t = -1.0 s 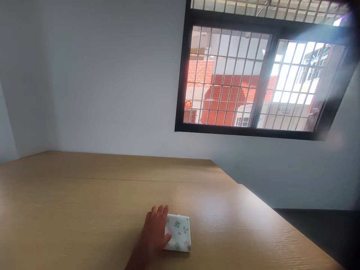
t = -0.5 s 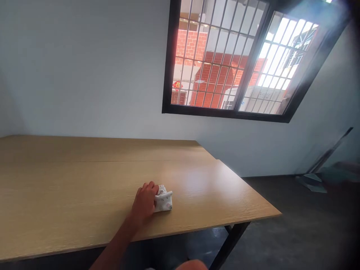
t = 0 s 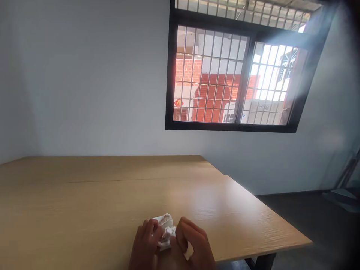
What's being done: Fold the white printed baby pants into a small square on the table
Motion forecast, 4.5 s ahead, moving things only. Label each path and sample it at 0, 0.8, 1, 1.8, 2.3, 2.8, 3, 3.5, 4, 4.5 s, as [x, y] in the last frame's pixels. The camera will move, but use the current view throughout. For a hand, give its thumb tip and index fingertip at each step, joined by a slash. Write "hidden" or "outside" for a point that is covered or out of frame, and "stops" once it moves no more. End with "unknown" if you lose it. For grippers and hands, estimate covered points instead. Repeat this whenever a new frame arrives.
white printed baby pants: [165, 231] [165, 237] [170, 242] [179, 243] [165, 205] [162, 199] [169, 210] [163, 236] [164, 218] [161, 217]
left hand: [155, 236]/[163, 234] [160, 249]/[157, 236] [156, 244]/[157, 237] unknown

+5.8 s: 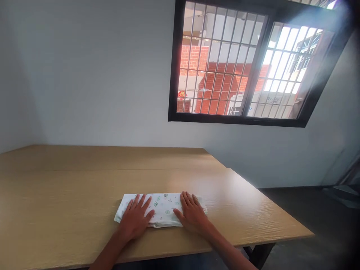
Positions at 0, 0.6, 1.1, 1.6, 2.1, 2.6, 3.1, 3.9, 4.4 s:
white printed baby pants: [162, 209] [162, 209] [162, 209] [162, 203] [166, 208] [165, 210] [155, 213] [155, 208] [161, 224]
left hand: [154, 210]/[151, 197] [164, 207]/[165, 193] [144, 206]/[143, 194] [170, 218]/[165, 201] [166, 233]/[167, 211] [156, 212]/[158, 206] [139, 192]/[146, 198] [160, 221]/[163, 209] [159, 226]/[164, 213]
right hand: [174, 207]/[180, 193] [161, 202]/[161, 191] [180, 204]/[183, 190] [195, 197]/[196, 194] [201, 190]/[201, 186] [176, 173]/[179, 171] [142, 190]/[148, 185] [166, 224]/[165, 208] [161, 254]/[160, 247]

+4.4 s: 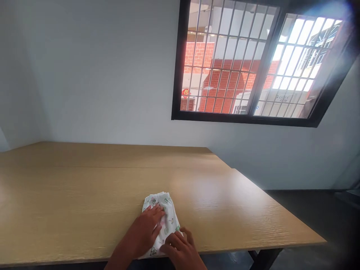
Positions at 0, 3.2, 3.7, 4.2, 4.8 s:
white printed baby pants: [163, 224] [154, 220] [156, 233] [163, 242] [163, 224]
right hand: [163, 253]/[162, 246] [161, 246]/[159, 229] [176, 259]/[161, 251] [179, 256]/[172, 252] [174, 208]/[171, 214]

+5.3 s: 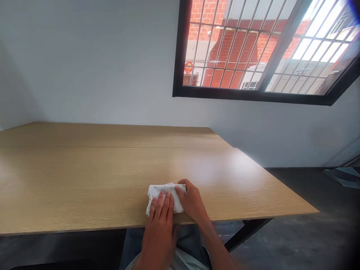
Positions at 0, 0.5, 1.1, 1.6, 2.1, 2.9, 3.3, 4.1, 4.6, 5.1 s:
left hand: [172, 220]/[175, 196] [172, 220]/[179, 200] [162, 225]/[164, 200] [157, 225]/[165, 200] [158, 223]/[164, 200] [147, 223]/[157, 200] [153, 220]/[167, 200] [155, 222]/[165, 198] [147, 221]/[154, 199] [147, 220]/[156, 197]
right hand: [177, 185]/[177, 185] [155, 224]/[158, 197] [167, 221]/[170, 195] [172, 221]/[176, 196] [174, 221]/[174, 198] [175, 220]/[181, 196] [171, 224]/[167, 199] [172, 223]/[166, 197] [184, 221]/[181, 196] [174, 220]/[172, 196]

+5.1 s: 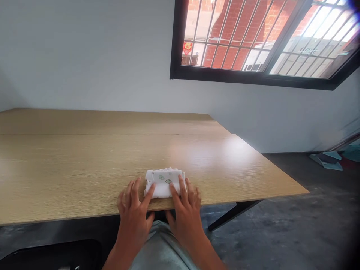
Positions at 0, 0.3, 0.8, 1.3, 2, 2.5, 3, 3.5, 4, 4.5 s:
left hand: [146, 206]/[155, 185] [143, 206]/[151, 187] [154, 207]/[163, 187] [150, 207]/[161, 189] [155, 209]/[165, 188] [160, 209]/[166, 189] [158, 213]/[166, 193] [159, 211]/[167, 193] [159, 208]/[170, 201] [159, 205]/[167, 182]
right hand: [173, 205]/[171, 184] [178, 204]/[177, 182] [171, 211]/[168, 187] [172, 210]/[171, 186] [176, 211]/[171, 185] [171, 209]/[166, 187] [171, 209]/[165, 192] [170, 207]/[166, 194] [169, 211]/[167, 201] [165, 210]/[165, 182]

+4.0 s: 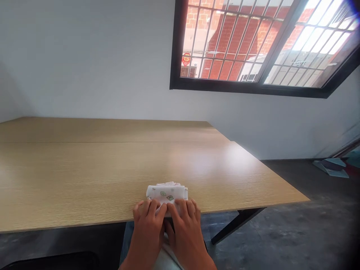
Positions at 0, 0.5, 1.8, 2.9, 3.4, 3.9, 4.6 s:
white printed baby pants: [167, 197] [167, 197] [167, 197] [175, 217] [179, 223] hidden [170, 170]
left hand: [158, 214]/[169, 208] [158, 211]/[166, 188] [158, 222]/[169, 197] [163, 215]/[165, 206] unknown
right hand: [168, 217]/[166, 207] [164, 217]/[164, 188] [170, 231]/[165, 199] [179, 194]/[186, 208] unknown

